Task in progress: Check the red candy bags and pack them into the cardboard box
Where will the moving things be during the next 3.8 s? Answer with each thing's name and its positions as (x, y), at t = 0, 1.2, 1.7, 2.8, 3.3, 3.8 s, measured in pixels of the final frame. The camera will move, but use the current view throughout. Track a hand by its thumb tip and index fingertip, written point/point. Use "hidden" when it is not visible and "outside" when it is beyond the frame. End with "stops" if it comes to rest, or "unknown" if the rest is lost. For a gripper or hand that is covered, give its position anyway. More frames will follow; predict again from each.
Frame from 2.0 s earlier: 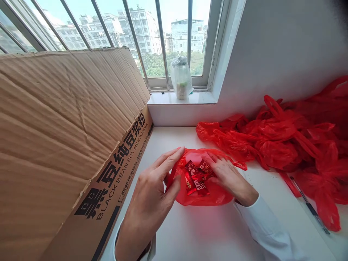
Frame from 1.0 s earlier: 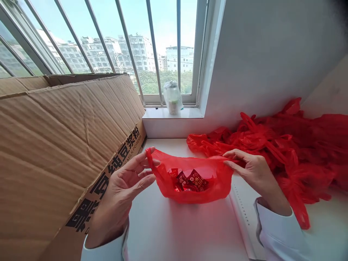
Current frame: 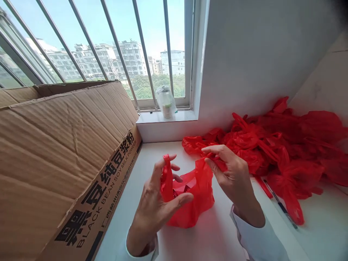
red plastic candy bag: (189, 196) (192, 204) (190, 208) (188, 212) (187, 209) (184, 215)
left hand: (190, 190)/(173, 159) (186, 180)/(188, 178) (186, 205)/(185, 207) (159, 236)/(158, 246) (164, 236)/(160, 232) (155, 204)/(154, 205)
right hand: (212, 160)/(205, 153) (191, 168)/(192, 169) (192, 185)/(183, 184) (198, 178)/(199, 180) (199, 171)/(194, 169) (182, 225)/(185, 209)

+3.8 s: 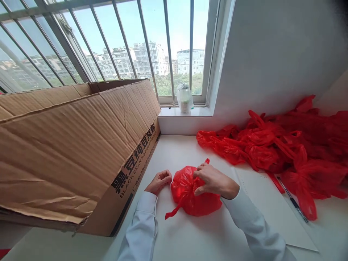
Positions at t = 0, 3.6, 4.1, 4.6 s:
red plastic candy bag: (195, 193) (80, 203) hidden hidden
red plastic candy bag: hidden hidden (231, 140) (219, 147)

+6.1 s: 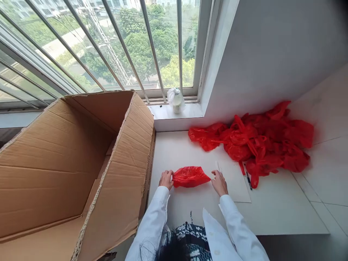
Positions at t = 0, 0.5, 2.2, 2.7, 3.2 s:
left hand: (172, 181)/(175, 176) (180, 180)/(183, 180) (177, 189)/(176, 198) (173, 196)/(177, 200) (173, 196)/(182, 192)
right hand: (213, 179)/(210, 173) (200, 177)/(199, 178) (191, 179)/(187, 174) (201, 169)/(198, 167) (205, 171)/(202, 170)

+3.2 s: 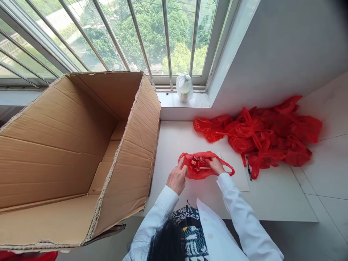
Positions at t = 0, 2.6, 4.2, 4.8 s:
left hand: (178, 179)/(187, 175) (182, 173)/(189, 169) (184, 172)/(190, 159) (184, 171)/(190, 158)

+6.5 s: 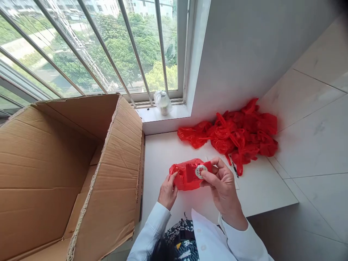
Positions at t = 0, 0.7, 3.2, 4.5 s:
red candy packet with round white label: (201, 172) (204, 180) hidden hidden
right hand: (203, 172)/(209, 168) (208, 168)/(211, 175) unknown

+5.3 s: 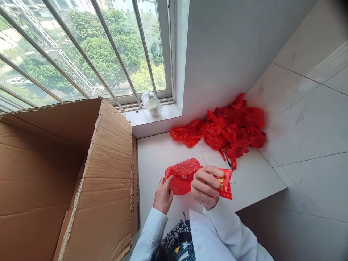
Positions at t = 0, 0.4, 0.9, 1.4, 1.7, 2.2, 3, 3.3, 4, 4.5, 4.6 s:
red candy packet with gold lettering: (223, 183) (209, 185) (182, 200) (161, 203) (155, 209) (150, 211) (160, 218) (168, 220) (168, 231) (168, 222) (167, 221)
left hand: (168, 190)/(174, 176) (169, 185)/(173, 176) (179, 198)/(178, 198) (156, 209)/(154, 211) (144, 215)/(144, 218) (136, 216)/(139, 218) (148, 225)/(152, 230) (154, 232)/(157, 231) outside/(167, 250) (159, 226)/(162, 224) (159, 225)/(161, 226)
right hand: (221, 175)/(221, 177) (214, 180)/(209, 183) (193, 196)/(187, 202) (165, 205)/(162, 203) (162, 208)/(157, 213) (156, 223)/(152, 211) (172, 217)/(164, 213) (175, 220)/(169, 226) (187, 222)/(174, 229) (171, 226)/(170, 224) (171, 224)/(170, 222)

